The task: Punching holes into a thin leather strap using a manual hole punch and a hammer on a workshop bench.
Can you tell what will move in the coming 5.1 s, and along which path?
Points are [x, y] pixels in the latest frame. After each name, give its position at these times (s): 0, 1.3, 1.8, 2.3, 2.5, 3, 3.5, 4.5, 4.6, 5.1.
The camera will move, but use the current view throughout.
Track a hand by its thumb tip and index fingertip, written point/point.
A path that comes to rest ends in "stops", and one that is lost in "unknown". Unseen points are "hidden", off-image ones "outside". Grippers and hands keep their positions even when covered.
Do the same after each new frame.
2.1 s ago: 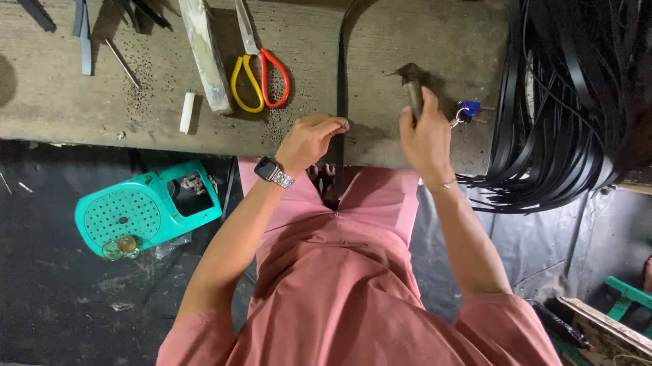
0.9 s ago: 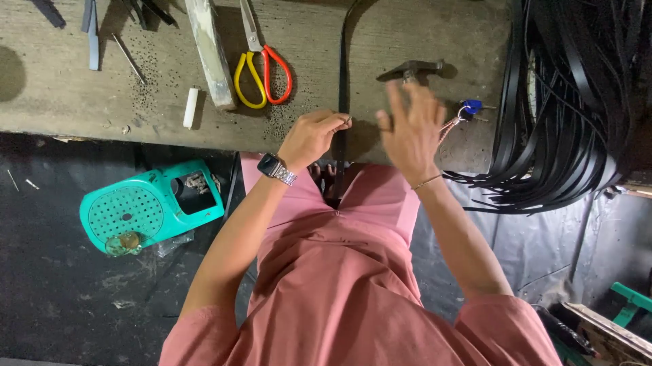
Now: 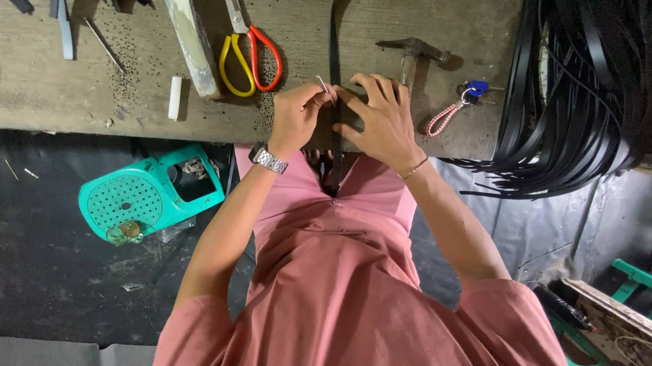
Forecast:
wooden-handled hammer: [409, 68] [409, 68] [418, 67] [372, 108] [374, 109] [374, 109] [367, 111] [415, 73] stops
thin metal hole punch: [326, 89] [332, 90] [338, 95] [340, 102] [340, 102] [340, 104] [340, 107] [330, 87] [313, 76] [311, 82]
left hand: [331, 90]/[338, 94] [335, 93]/[340, 97] [332, 102]/[341, 101] [336, 101]/[337, 108] [337, 102]/[337, 109] [334, 101]/[339, 110] [335, 100]/[333, 111] [330, 94]/[335, 98] [309, 76]/[321, 82] [311, 84]/[317, 87]
right hand: [334, 123]/[339, 91] [336, 125]/[342, 96] [414, 82]/[429, 71] [371, 126]/[383, 106] [370, 126]/[381, 106] [368, 131]/[381, 109] [382, 142]/[396, 134] [334, 122]/[342, 99] [333, 122]/[342, 101] [331, 144]/[341, 122]

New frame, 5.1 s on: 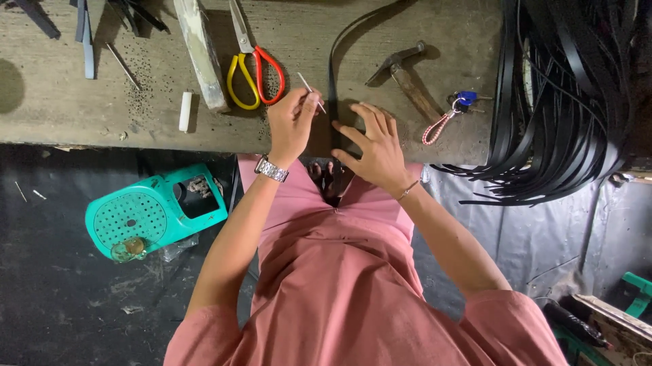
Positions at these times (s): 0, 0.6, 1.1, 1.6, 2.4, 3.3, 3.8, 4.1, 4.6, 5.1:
wooden-handled hammer: [406, 82] [406, 82] [406, 82] [406, 82] [406, 82] [406, 82] [374, 144] [373, 141] [405, 88] [406, 87]
thin metal hole punch: [312, 93] [327, 103] [328, 119] [331, 123] [331, 123] [339, 131] [335, 133] [335, 135] [342, 130] [312, 100]
left hand: [312, 94]/[318, 98] [329, 106]/[334, 109] [332, 121]/[334, 125] [334, 125]/[340, 129] [334, 127]/[337, 131] [337, 134]/[341, 134] [334, 133]/[336, 138] [334, 132]/[335, 140] [333, 131]/[340, 133] [308, 103]/[318, 109]
right hand: [331, 150]/[340, 129] [325, 143]/[336, 111] [327, 152]/[335, 120] [326, 155]/[339, 123] [329, 156]/[341, 127] [408, 97]/[418, 83] [375, 160]/[391, 157] [368, 163]/[388, 164] [406, 104]/[414, 83] [335, 140]/[338, 118]

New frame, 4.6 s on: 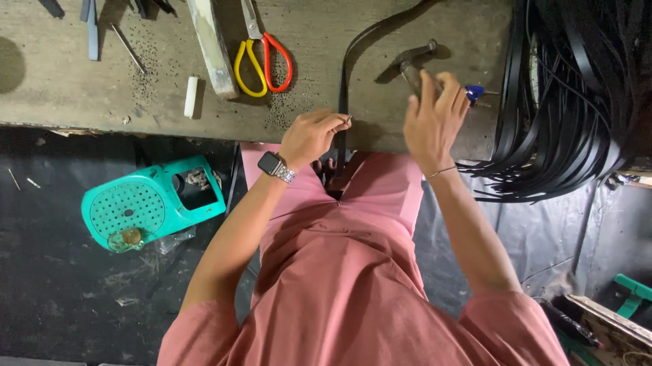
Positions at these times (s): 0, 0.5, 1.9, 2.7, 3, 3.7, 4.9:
wooden-handled hammer: [414, 78] [415, 78] [415, 78] [411, 76] [417, 106] [402, 112] [414, 79]
thin metal hole punch: [348, 120] [320, 88] [336, 107] [345, 118] [346, 119] [347, 119] [324, 97]
left hand: [340, 121]/[346, 123] [316, 91]/[325, 98] [341, 109]/[344, 112] [342, 120]/[344, 119] [340, 118]/[343, 122] [340, 117]/[344, 122] [326, 98]/[332, 104]
right hand: [414, 96]/[423, 74] [342, 130]/[345, 107] [344, 137]/[350, 115] [411, 94]/[423, 78] [409, 124]/[416, 127] [400, 132]/[404, 128] [337, 137]/[342, 107]

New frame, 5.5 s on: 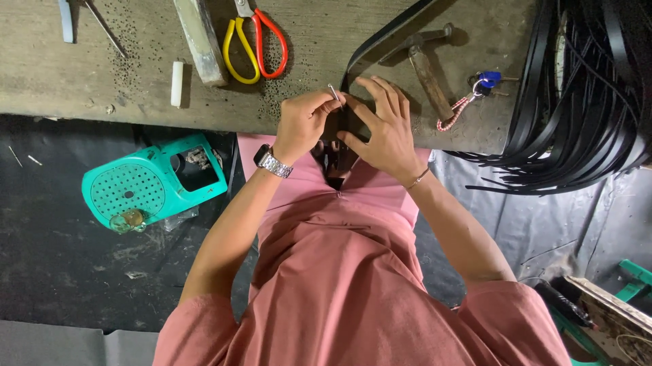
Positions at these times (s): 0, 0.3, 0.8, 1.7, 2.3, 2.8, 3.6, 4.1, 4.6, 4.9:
wooden-handled hammer: [424, 68] [424, 68] [425, 64] [390, 114] [416, 70] stops
thin metal hole punch: [335, 96] [338, 97] [344, 104] [344, 104] [342, 98] [293, 74] [315, 71] [307, 73] stops
thin black leather strap: [345, 89] [346, 90] [344, 88] [344, 88] [346, 85] [353, 92] [379, 98] [372, 105] [360, 104] [356, 104]
left hand: [339, 99]/[344, 101] [339, 100]/[346, 102] [334, 106]/[344, 104] [339, 109]/[343, 110] [343, 103]/[343, 111] [292, 78]/[305, 80] [315, 77]/[309, 71] [350, 145]/[350, 131] [350, 141]/[351, 136] [341, 138]/[348, 135]
right hand: [339, 135]/[345, 100] [340, 135]/[346, 102] [427, 86]/[440, 67] [395, 139]/[400, 131] [340, 124]/[347, 100] [349, 122]/[355, 106] [396, 132]/[394, 118] [381, 155]/[395, 128] [356, 158]/[371, 130] [377, 89]/[359, 96]

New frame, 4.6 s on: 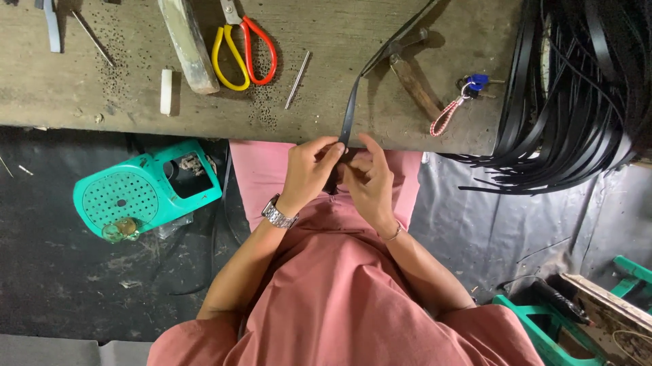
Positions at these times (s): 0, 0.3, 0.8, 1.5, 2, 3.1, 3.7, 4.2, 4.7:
thin metal hole punch: [297, 79] [297, 79] [297, 79] [297, 79] [300, 72] [320, 98] [322, 101] [321, 101] [327, 104]
thin black leather strap: [350, 110] [346, 110] [313, 112] [331, 105] stops
left hand: [341, 147]/[342, 142] [332, 144]/[339, 141] [323, 151]/[328, 152] [334, 150]/[327, 167] [300, 80]/[286, 80] [323, 100]/[322, 94] [321, 98]/[320, 96] [320, 97]/[320, 94] [330, 105]/[332, 103]
right hand: [348, 164]/[362, 135] [366, 95]/[349, 102] [306, 76]/[305, 90] [325, 134]/[328, 112] [327, 134]/[334, 103] [326, 145]/[334, 101] stops

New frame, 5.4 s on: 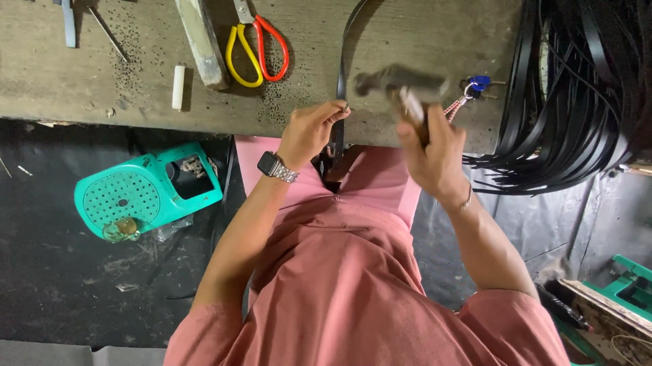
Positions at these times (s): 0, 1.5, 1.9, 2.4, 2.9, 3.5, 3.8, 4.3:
wooden-handled hammer: [411, 106] [418, 75] [418, 75] [418, 75] [418, 75] [418, 75] [418, 75] hidden
thin metal hole punch: [345, 110] [268, 72] [291, 86] [288, 93] stops
thin black leather strap: [341, 97] [339, 103] [346, 105] [398, 106] [374, 117] [357, 126] [360, 127] [382, 93]
left hand: [342, 113]/[346, 113] [275, 74]/[279, 69] [282, 89]/[286, 83] [357, 128]/[347, 97] [356, 150]/[366, 133] [343, 155]/[360, 149] [351, 166]/[361, 162] [343, 179]/[351, 180]
right hand: [401, 129]/[415, 129] [332, 127]/[351, 92] [344, 128]/[348, 103] [409, 129]/[415, 104] [387, 139]/[385, 129] [380, 132]/[362, 126] [368, 127]/[364, 106] [422, 30]/[422, 0]

